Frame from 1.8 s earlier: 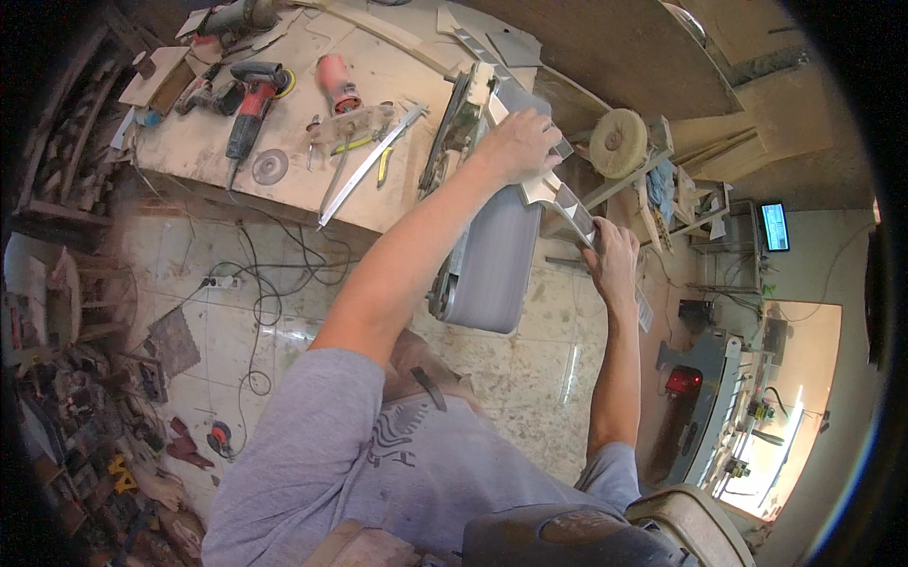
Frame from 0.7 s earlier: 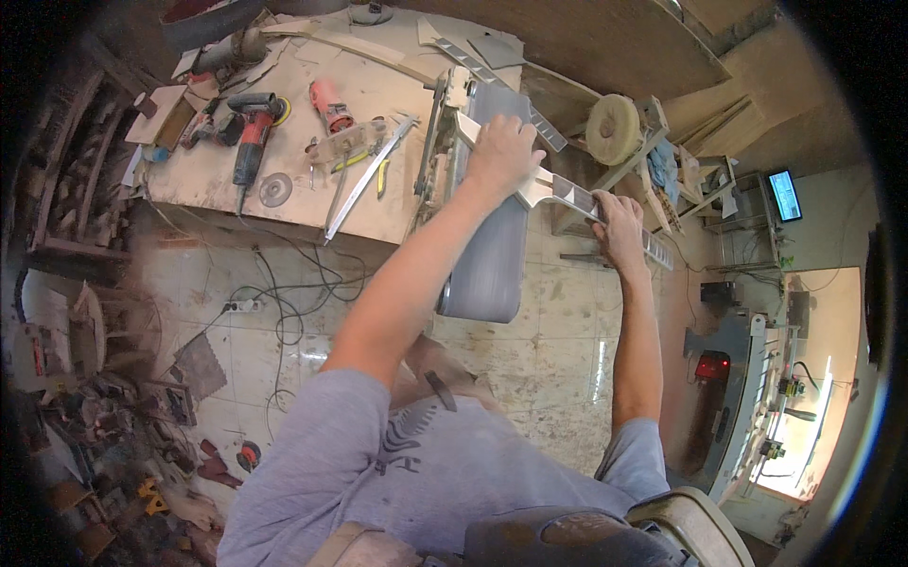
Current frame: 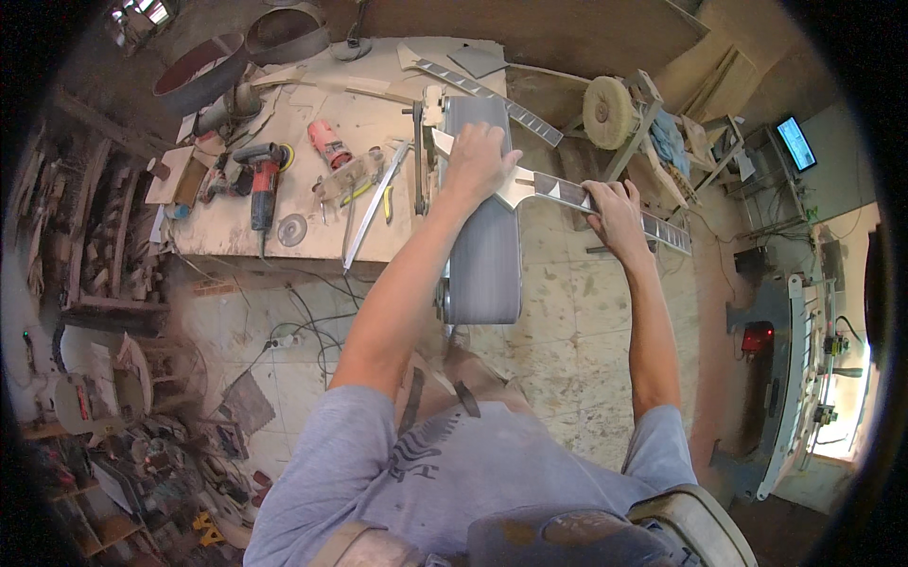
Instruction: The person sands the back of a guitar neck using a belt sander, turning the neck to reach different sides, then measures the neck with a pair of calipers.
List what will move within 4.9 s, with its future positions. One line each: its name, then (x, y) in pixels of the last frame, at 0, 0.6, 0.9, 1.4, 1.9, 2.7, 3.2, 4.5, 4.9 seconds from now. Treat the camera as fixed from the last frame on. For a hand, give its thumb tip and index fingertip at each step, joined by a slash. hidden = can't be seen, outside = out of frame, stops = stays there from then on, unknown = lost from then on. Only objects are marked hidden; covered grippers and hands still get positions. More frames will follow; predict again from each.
wooden guitar neck: (567, 193) (577, 204) (565, 201) (578, 224) (565, 339) (493, 390) (506, 431) (514, 393) (514, 395)
left hand: (517, 155)/(498, 147) (538, 162)/(519, 155) (522, 161)/(505, 148) (430, 104)/(427, 106) (455, 189)/(494, 170) (439, 203)/(495, 209) (403, 265)/(461, 264) (423, 266)/(464, 279) (424, 267)/(468, 283)
right hand: (592, 218)/(587, 186) (604, 237)/(602, 203) (594, 232)/(591, 199) (593, 267)/(601, 233) (546, 372)/(554, 353) (392, 442)/(416, 418) (498, 500)/(559, 473) (501, 407)/(536, 401) (501, 412)/(539, 408)

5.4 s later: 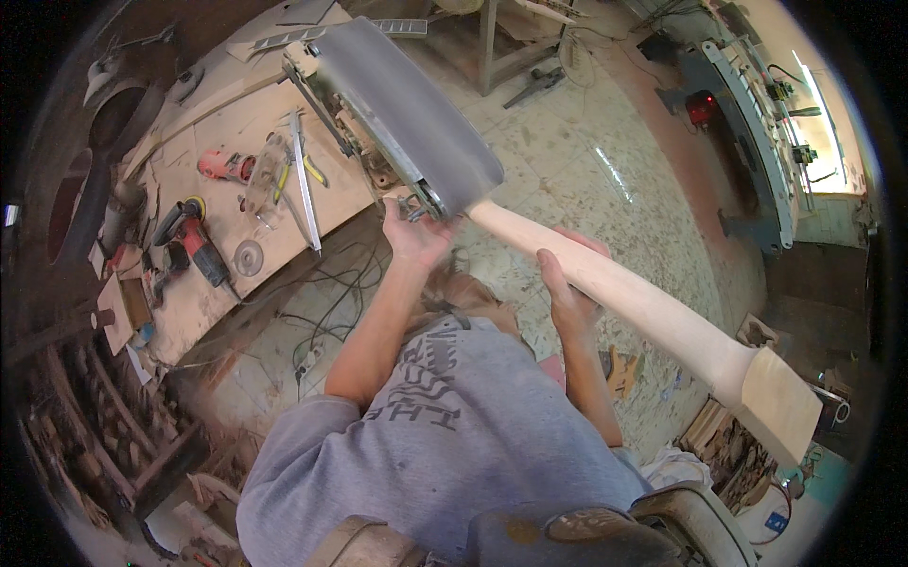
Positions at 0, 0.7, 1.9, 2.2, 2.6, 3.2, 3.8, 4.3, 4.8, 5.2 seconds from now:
wooden guitar neck: (546, 245) (544, 246) (543, 248) (539, 249) (539, 248) (537, 244) (537, 240) (539, 234) (495, 254) (474, 264)
left hand: (384, 196)/(430, 186) (386, 191)/(437, 179) (388, 191)/(432, 183) (386, 190)/(432, 181) (385, 189)/(435, 184) (380, 194)/(436, 193) (380, 197)/(436, 186) (385, 197)/(439, 186) (374, 244)/(399, 232) (346, 273)/(371, 248)
right hand: (542, 256)/(566, 232) (537, 260)/(566, 239) (526, 259)/(557, 235) (522, 258)/(553, 234) (520, 256)/(552, 233) (521, 262)/(555, 235) (523, 253)/(553, 226) (524, 244)/(553, 218) (550, 273)/(551, 243) (533, 283)/(527, 250)

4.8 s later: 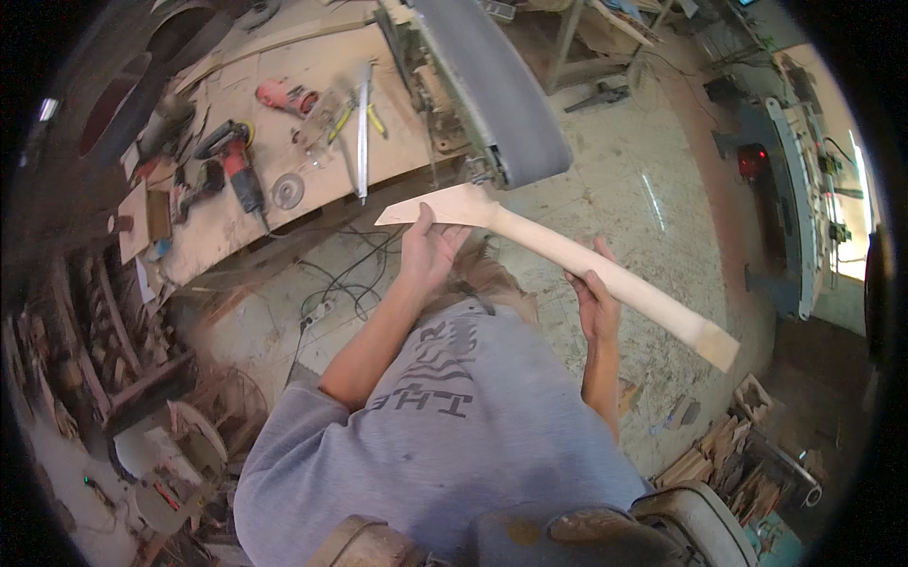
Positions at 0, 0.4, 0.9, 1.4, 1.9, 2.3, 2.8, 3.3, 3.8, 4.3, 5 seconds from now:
wooden guitar neck: (542, 240) (520, 244) (533, 254) (586, 242) (584, 232) (578, 231) (512, 247) (506, 246) (490, 236) (495, 254) (567, 249)
left hand: (424, 202)/(450, 197) (393, 221)/(422, 204) (417, 216)/(443, 206) (462, 167)/(497, 168) (458, 167)/(493, 166) (451, 168)/(482, 167) (395, 214)/(405, 207) (373, 224)/(383, 201) (393, 217)/(418, 200) (334, 224)/(406, 223) (502, 119)/(559, 177)
right hand: (591, 271)/(596, 243) (570, 278)/(570, 246) (581, 287)/(585, 260) (601, 266)/(629, 251) (581, 243)/(610, 228) (599, 241)/(616, 235) (585, 244)/(579, 246) (574, 255)/(567, 239) (559, 290)/(572, 242) (550, 302)/(547, 263) (562, 274)/(572, 236)

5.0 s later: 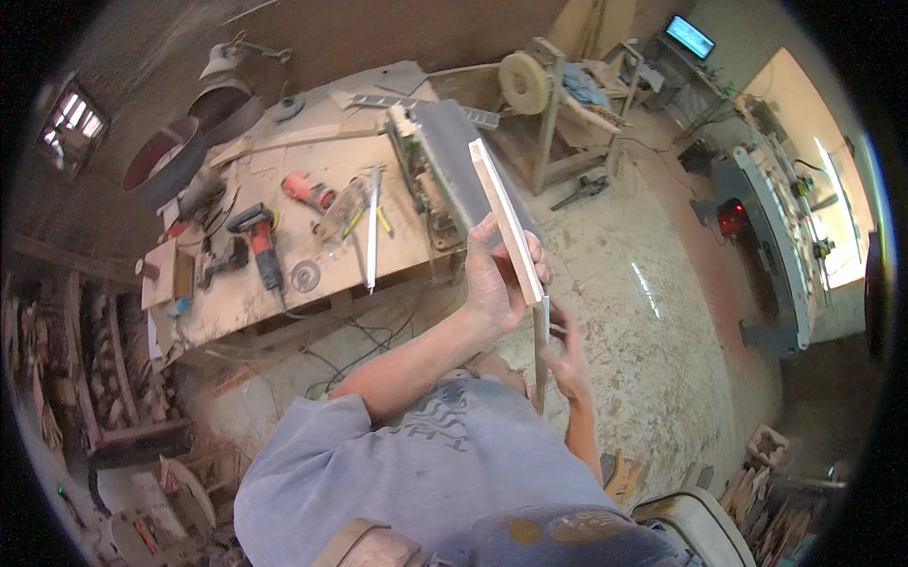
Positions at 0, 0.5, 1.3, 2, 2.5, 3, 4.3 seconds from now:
wooden guitar neck: (541, 315) (541, 255) (307, 349) (308, 400) (291, 405) (295, 396) (324, 427)
steel calipers: (373, 227) (373, 227) (373, 227) (373, 227) (383, 220) (374, 178) (322, 335)
left hand: (479, 211)/(524, 252) (478, 159)/(541, 173) (323, 316)/(325, 330) (326, 397)/(326, 408) (306, 400)/(305, 414) (312, 408)/(307, 414) (330, 449)/(329, 436)
right hand: (542, 342)/(550, 311) (528, 294)/(528, 290) (401, 289)/(401, 297) (377, 248)/(380, 258) (385, 243)/(392, 249) (406, 241)/(417, 242) (351, 319)/(356, 294)

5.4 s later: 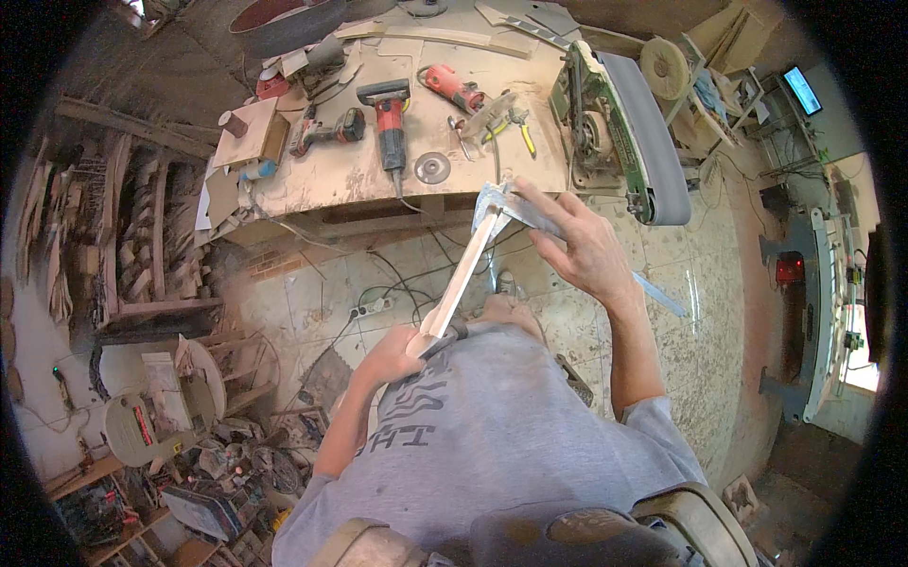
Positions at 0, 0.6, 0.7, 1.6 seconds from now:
right hand: (537, 235)/(524, 187) (538, 241)/(534, 208) (538, 241)/(535, 208) (563, 247)/(557, 204)

